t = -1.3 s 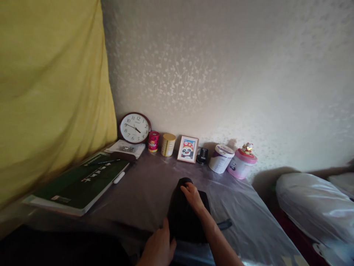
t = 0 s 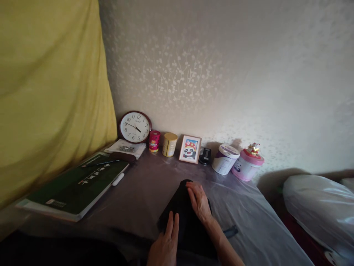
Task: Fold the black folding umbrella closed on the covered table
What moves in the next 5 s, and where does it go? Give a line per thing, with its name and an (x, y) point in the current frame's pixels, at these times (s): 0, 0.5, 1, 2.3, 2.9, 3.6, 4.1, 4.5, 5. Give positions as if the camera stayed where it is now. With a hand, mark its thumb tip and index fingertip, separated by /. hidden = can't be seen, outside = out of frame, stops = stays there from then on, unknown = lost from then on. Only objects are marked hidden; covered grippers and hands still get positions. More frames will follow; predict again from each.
left hand: (164, 246)/(178, 216) (165, 249)/(175, 214) (166, 249)/(175, 215) (168, 247)/(171, 220) (176, 238)/(180, 219) (172, 240)/(173, 215) (171, 247)/(172, 216) (167, 248)/(172, 215) (165, 249)/(173, 216)
right hand: (190, 190)/(185, 185) (188, 181)/(183, 181) (212, 208)/(208, 210) (179, 192)/(175, 198) (174, 208)/(168, 210) (183, 183)/(178, 185) (211, 203)/(208, 208) (205, 201)/(203, 204) (204, 196)/(200, 198)

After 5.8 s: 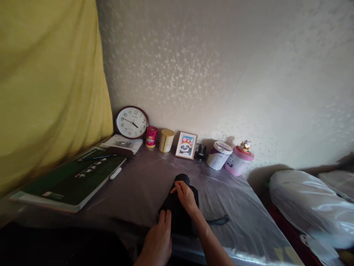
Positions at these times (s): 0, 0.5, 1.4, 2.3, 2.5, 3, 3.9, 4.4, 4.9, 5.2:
right hand: (177, 183)/(174, 183) (172, 192)/(169, 190) (180, 175)/(175, 177) (194, 192)/(193, 191) (191, 189)/(190, 188) (180, 184)/(181, 181) (173, 194)/(169, 190) (176, 187)/(170, 185) (191, 175)/(187, 175) (197, 188)/(194, 191)

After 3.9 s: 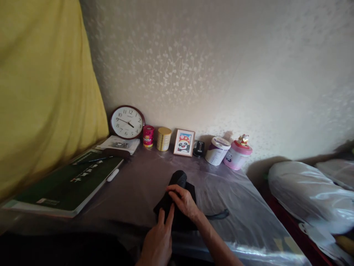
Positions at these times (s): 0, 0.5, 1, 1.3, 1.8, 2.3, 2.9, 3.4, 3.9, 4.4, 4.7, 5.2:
left hand: (162, 232)/(172, 207) (162, 231)/(168, 206) (163, 230)/(167, 205) (164, 229)/(167, 205) (163, 231)/(167, 205) (163, 230)/(166, 205) (163, 229)/(169, 202) (162, 229)/(172, 204) (162, 227)/(165, 203) (162, 225)/(163, 201) stops
right hand: (172, 193)/(167, 189) (175, 185)/(169, 184) (190, 172)/(187, 173) (196, 186)/(194, 188) (184, 186)/(185, 182) (177, 185)/(178, 179) (173, 184)/(175, 177) (167, 186)/(166, 179) (172, 197)/(166, 191) (177, 171)/(173, 170) (195, 182)/(191, 182) (187, 184)/(183, 183)

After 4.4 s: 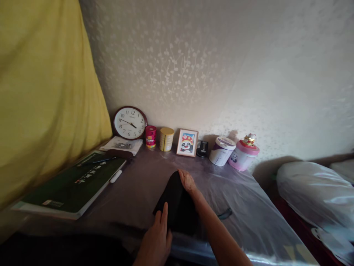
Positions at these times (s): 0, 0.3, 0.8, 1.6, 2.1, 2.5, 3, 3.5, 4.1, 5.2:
right hand: (180, 172)/(176, 172) (198, 184)/(195, 184) (190, 186)/(186, 185) (181, 183)/(182, 179) (173, 182)/(173, 178) (170, 190)/(166, 186) (170, 199)/(165, 196) (169, 177)/(163, 178) (193, 181)/(190, 182) (175, 182)/(173, 179)

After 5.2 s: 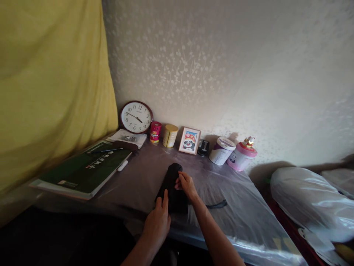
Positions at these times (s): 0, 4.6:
black folding umbrella: (172, 189) (197, 187)
right hand: (178, 175)/(176, 172) (201, 176)/(195, 179)

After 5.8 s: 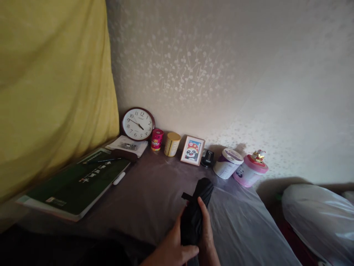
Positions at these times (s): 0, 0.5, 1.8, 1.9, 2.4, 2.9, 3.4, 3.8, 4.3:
black folding umbrella: (196, 211) (193, 206) (184, 209) (184, 210) (183, 212) (181, 214) (184, 214) (182, 215) (179, 211)
left hand: (192, 250)/(186, 208) (186, 236)/(181, 203) (172, 236)/(183, 218) (171, 237)/(180, 215) (173, 242)/(175, 212) (168, 248)/(175, 213) (163, 246)/(175, 214) (164, 242)/(170, 212) (149, 241)/(170, 212)
right hand: (199, 200)/(190, 201) (193, 199)/(191, 198) (186, 208)/(184, 209) (185, 207)/(183, 206) (192, 199)/(189, 200) (187, 210)/(176, 202) (208, 226)/(203, 226) (221, 237)/(216, 234) (223, 239)/(216, 235)

